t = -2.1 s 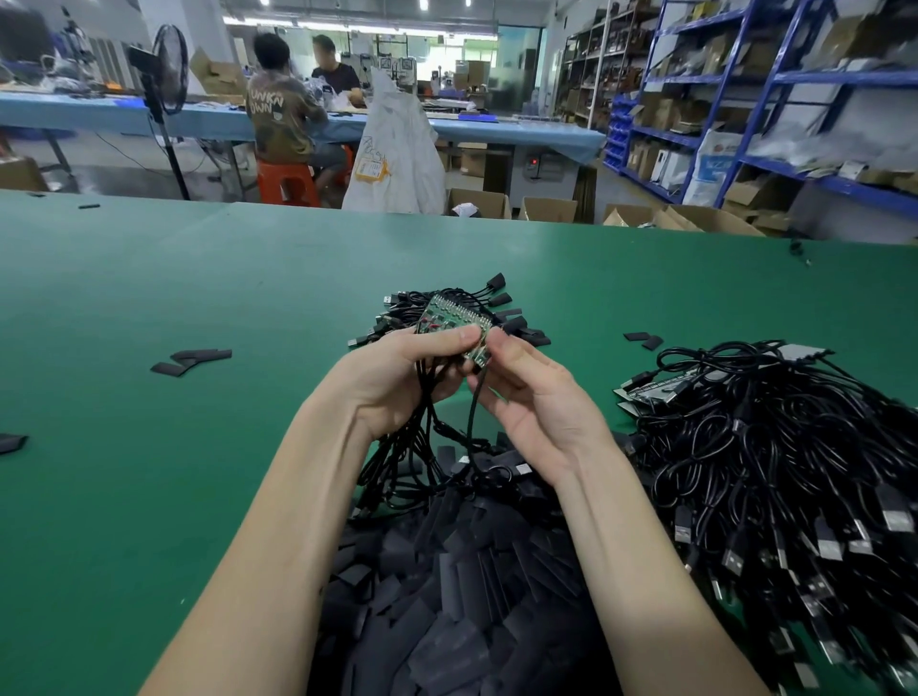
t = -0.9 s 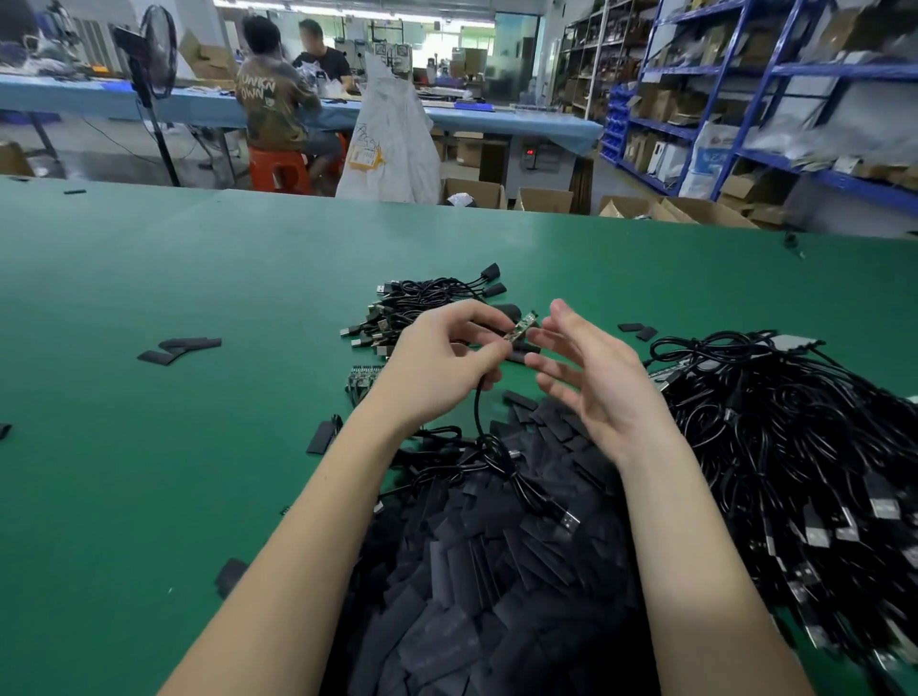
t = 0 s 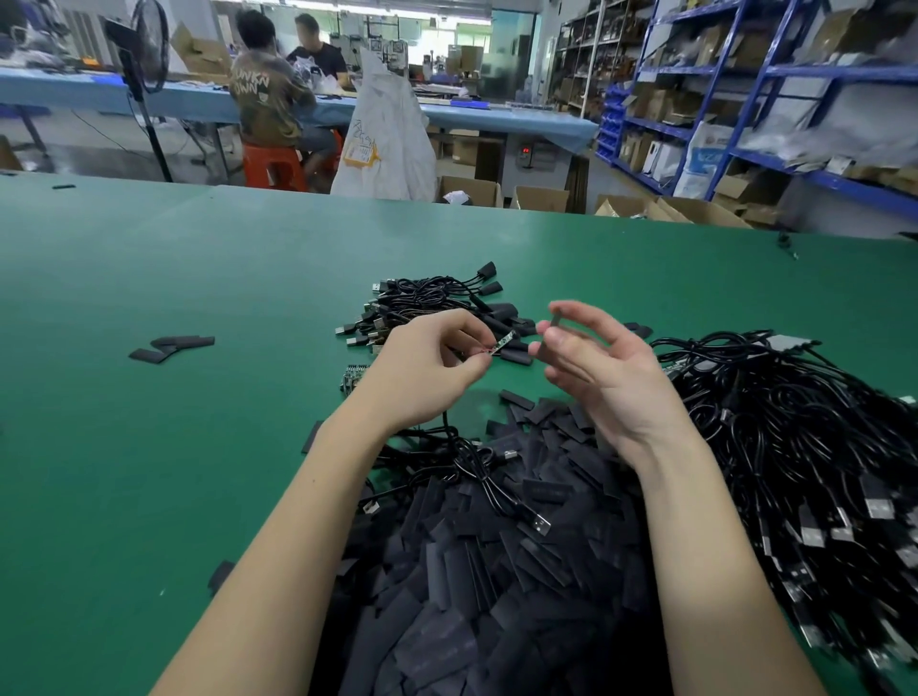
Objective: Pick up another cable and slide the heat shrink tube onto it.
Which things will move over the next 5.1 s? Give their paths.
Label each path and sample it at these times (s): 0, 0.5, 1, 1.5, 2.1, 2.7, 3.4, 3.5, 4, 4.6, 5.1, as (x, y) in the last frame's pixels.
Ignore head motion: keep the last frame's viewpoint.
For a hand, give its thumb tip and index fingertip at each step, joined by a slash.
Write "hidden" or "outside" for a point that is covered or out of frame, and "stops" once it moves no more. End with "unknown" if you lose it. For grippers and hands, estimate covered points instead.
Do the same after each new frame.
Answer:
left hand: (488, 355)/(495, 350) (511, 357)/(517, 350) (508, 359)/(514, 350) (508, 356)/(513, 352) (515, 359)/(516, 355) (515, 356)/(511, 350) (520, 353)/(516, 352) (521, 356)/(516, 352) (525, 361)/(518, 355) (526, 360)/(522, 359) (527, 366)/(525, 360)
right hand: (550, 333)/(549, 306) (560, 324)/(555, 308) (564, 319)/(559, 309) (551, 324)/(552, 313) (554, 336)/(547, 326) (553, 324)/(546, 321) (548, 323)/(538, 312) (546, 325)/(537, 313) (549, 332)/(538, 321) (555, 322)/(544, 319) (547, 325)/(535, 322)

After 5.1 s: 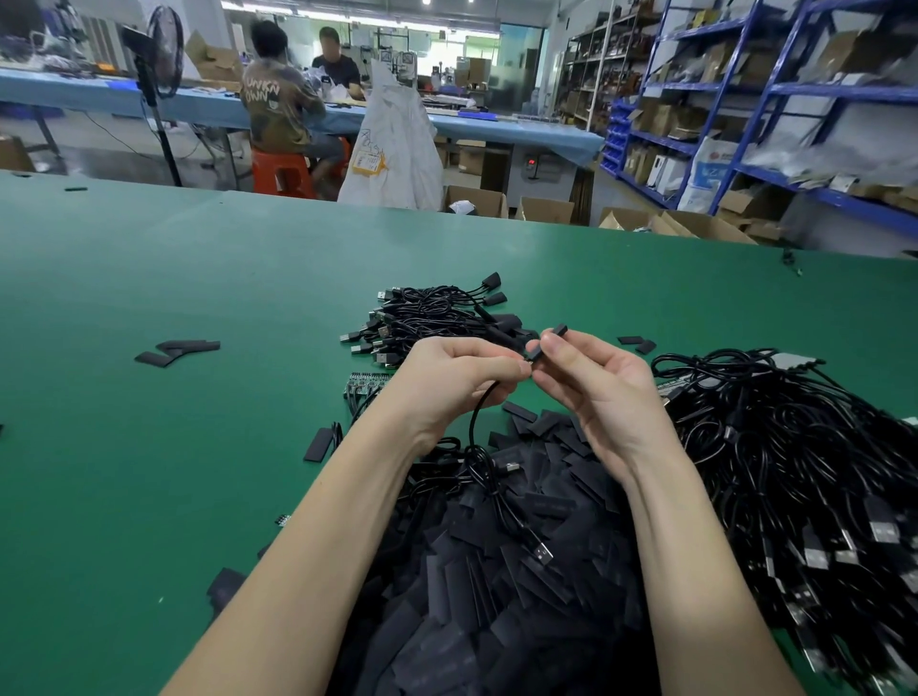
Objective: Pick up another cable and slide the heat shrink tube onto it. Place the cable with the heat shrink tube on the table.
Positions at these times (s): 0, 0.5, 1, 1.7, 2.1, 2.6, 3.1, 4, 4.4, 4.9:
green circuit board panel with black cables: (366, 387) (366, 387) (366, 387) (366, 387) (366, 387) (366, 387) (389, 369) (429, 338) (455, 319) (460, 317)
black USB cable with small circuit board: (476, 456) (479, 456) (491, 452) (504, 429) (459, 339) (473, 341) (449, 334) hidden hidden hidden
black heat shrink tube: (546, 342) (546, 341) (543, 335) (539, 303) (546, 268) (507, 320) (507, 320) hidden hidden hidden
black USB cable with small circuit board: hidden hidden hidden hidden hidden hidden hidden (531, 384) (475, 409) (471, 417)
left hand: (530, 379)/(528, 373) (530, 373)/(528, 367) (527, 363)/(528, 367) (518, 361)/(527, 373) (503, 266)/(510, 275) (476, 319)/(473, 300) (419, 363)/(423, 359) (425, 317)/(432, 339) (464, 313)/(455, 328) (488, 331)/(491, 332)
right hand: (551, 339)/(539, 336) (546, 340)/(538, 333) (540, 329)/(550, 308) (576, 321)/(583, 306) (571, 344)/(554, 346) (545, 368)/(535, 373) (432, 439)/(427, 417) (540, 375)/(535, 362) (483, 331)/(488, 337) (483, 339)/(488, 344)

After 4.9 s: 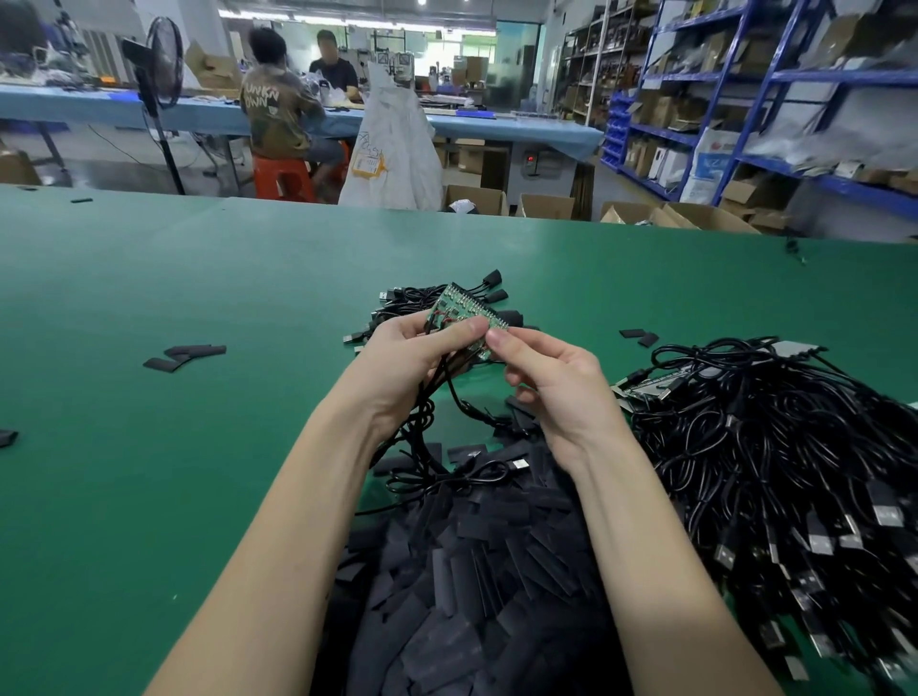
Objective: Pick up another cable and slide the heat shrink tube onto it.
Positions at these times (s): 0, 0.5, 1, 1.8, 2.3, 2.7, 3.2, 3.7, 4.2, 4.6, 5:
green circuit board panel with black cables: (459, 313) (451, 315) (449, 321) (452, 324) (442, 311) (400, 334) (397, 344) stops
black USB cable with small circuit board: (473, 412) (469, 416) (462, 420) (440, 399) (413, 413) (448, 396) (461, 423) (441, 429) (433, 446) (434, 452) (440, 454)
black heat shrink tube: hidden hidden hidden hidden hidden hidden hidden hidden (510, 438) (551, 355) (539, 337)
left hand: (487, 327)/(490, 328) (479, 332)/(480, 330) (472, 334)/(469, 340) (445, 344)/(455, 363) (432, 330)/(431, 343) (394, 351)/(392, 361) (542, 339)/(533, 320) (498, 317)/(494, 290) (498, 317)/(499, 312) (517, 324)/(520, 321) (529, 329)/(529, 322)
right hand: (483, 335)/(487, 339) (482, 342)/(481, 344) (474, 345)/(470, 341) (508, 309)/(515, 307) (432, 351)/(442, 343) (516, 298)/(519, 293) (536, 307)/(535, 310) (517, 430)/(505, 423) (519, 438)/(509, 440) (532, 365)/(553, 342) (538, 336)/(545, 328)

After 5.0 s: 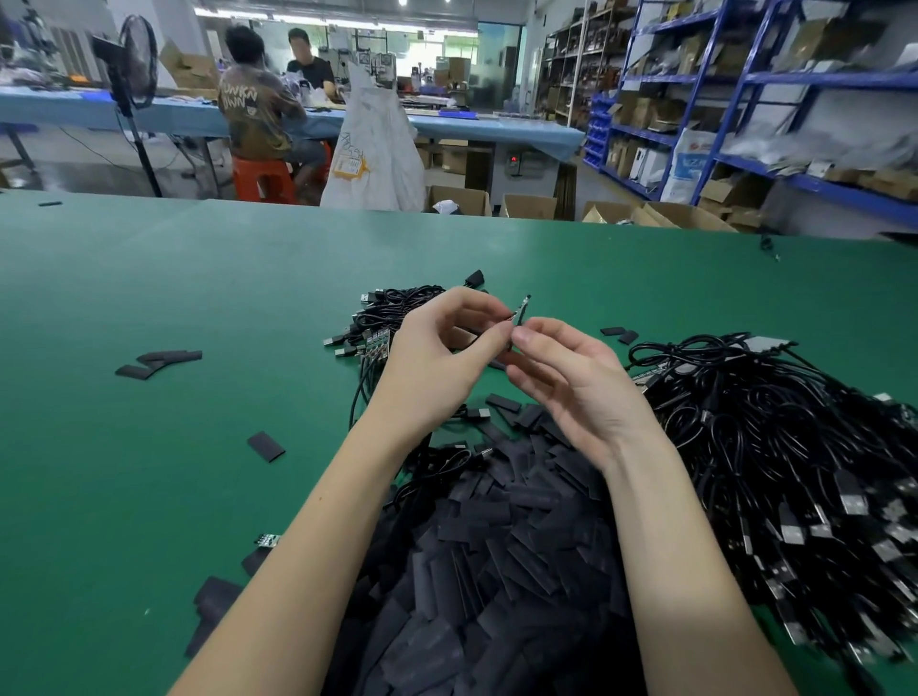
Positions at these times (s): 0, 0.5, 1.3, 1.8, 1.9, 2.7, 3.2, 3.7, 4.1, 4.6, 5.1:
black USB cable with small circuit board: (420, 456) (416, 458) (417, 462) (425, 463) (428, 463) (428, 453) (434, 449) (453, 428) (457, 422) (459, 420) (467, 411)
black heat shrink tube: (516, 337) (568, 311) (568, 311) (555, 315) (551, 315) (538, 317) (543, 315) (544, 311) (534, 310) (533, 313) (545, 316)
left hand: (507, 329)/(507, 322) (508, 344)/(507, 336) (521, 351)/(521, 342) (522, 347)/(522, 341) (523, 347)/(525, 340) (510, 348)/(507, 344) (518, 347)/(516, 340) (516, 342)/(516, 339) (511, 343)/(514, 344) (515, 343)/(515, 347) (504, 361)/(505, 363)
right hand: (515, 336)/(522, 328) (569, 318)/(560, 303) (567, 318)/(564, 304) (553, 323)/(551, 309) (550, 323)/(546, 309) (541, 321)/(535, 311) (542, 320)/(536, 309) (544, 318)/(541, 304) (536, 314)/(542, 280) (533, 321)/(537, 289) (538, 320)/(550, 297)

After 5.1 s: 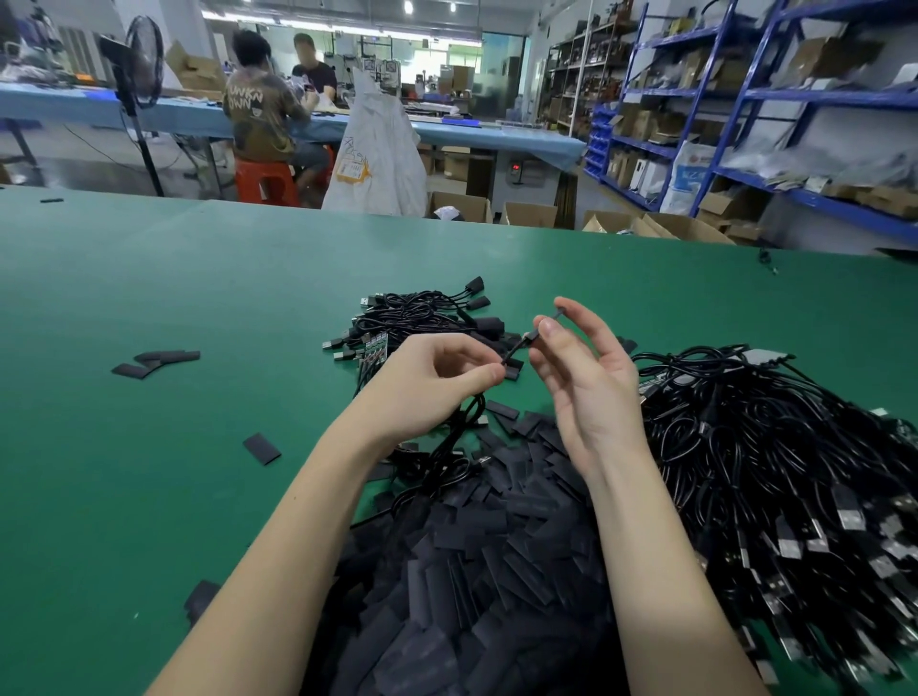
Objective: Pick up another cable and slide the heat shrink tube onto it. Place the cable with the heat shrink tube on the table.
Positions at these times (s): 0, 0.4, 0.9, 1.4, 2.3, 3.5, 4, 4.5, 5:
green circuit board panel with black cables: (374, 352) (374, 352) hidden hidden (367, 349) (408, 319) (426, 323) stops
black USB cable with small circuit board: (465, 418) (470, 418) (436, 337) (441, 341) hidden hidden hidden hidden hidden
black heat shrink tube: (545, 324) (549, 328) (516, 284) (495, 321) hidden hidden hidden hidden hidden
left hand: (504, 368)/(504, 371) (503, 382)/(503, 388) (455, 277)/(464, 280) (443, 309)/(442, 299) (358, 356)/(362, 350) (428, 317)/(419, 316) (444, 329)/(448, 328) (444, 337)/(451, 337) (446, 339)/(449, 344)
right hand: (539, 328)/(550, 305) (543, 329)/(557, 309) (542, 346)/(531, 344) (531, 357)/(517, 358) (375, 340)/(389, 349) (429, 341)/(435, 334) (443, 334)/(451, 336) (446, 343)/(443, 338) (447, 346)/(440, 340)

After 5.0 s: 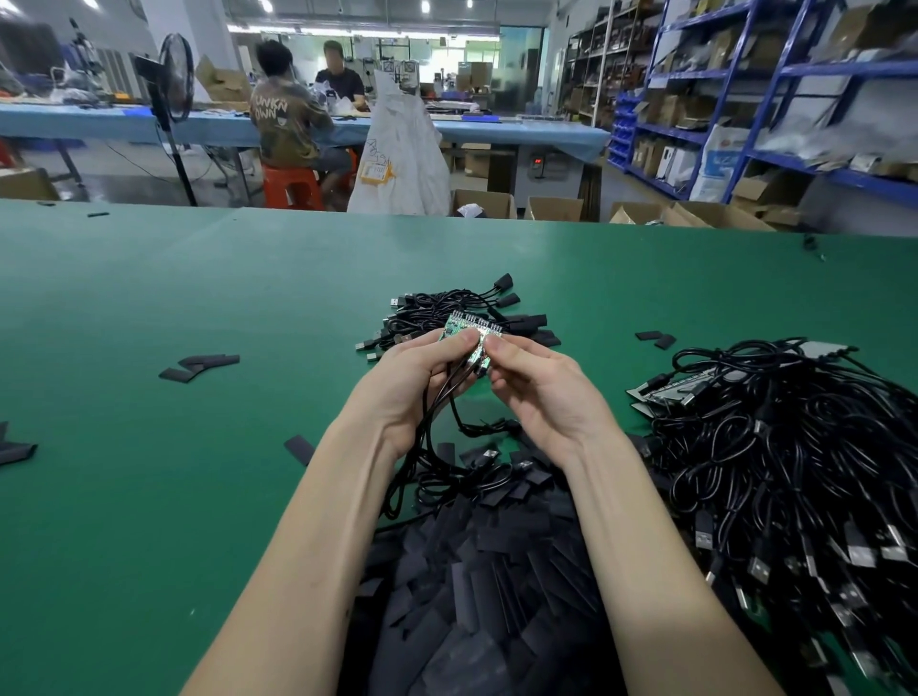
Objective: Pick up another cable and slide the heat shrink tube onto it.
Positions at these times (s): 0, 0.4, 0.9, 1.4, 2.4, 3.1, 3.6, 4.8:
green circuit board panel with black cables: (466, 330) (462, 334) (407, 330) (385, 352) (338, 397) stops
black USB cable with small circuit board: (468, 428) (466, 430) (434, 418) (554, 413) (479, 322) (483, 356) (497, 360) (500, 359)
black heat shrink tube: hidden hidden hidden hidden (530, 428) (538, 395) (538, 330) (567, 313)
left hand: (483, 339)/(488, 343) (478, 343)/(480, 351) (429, 330)/(426, 336) (398, 350)/(326, 342) (481, 320)/(483, 328) (499, 357)/(498, 345) (522, 355)/(520, 344) (528, 358)/(525, 348)
right hand: (485, 345)/(476, 339) (481, 347)/(478, 343) (486, 311)/(486, 306) (556, 271)/(552, 266) (523, 425)/(532, 423) (539, 396)/(538, 397) (534, 336)/(540, 335) (570, 318)/(561, 308)

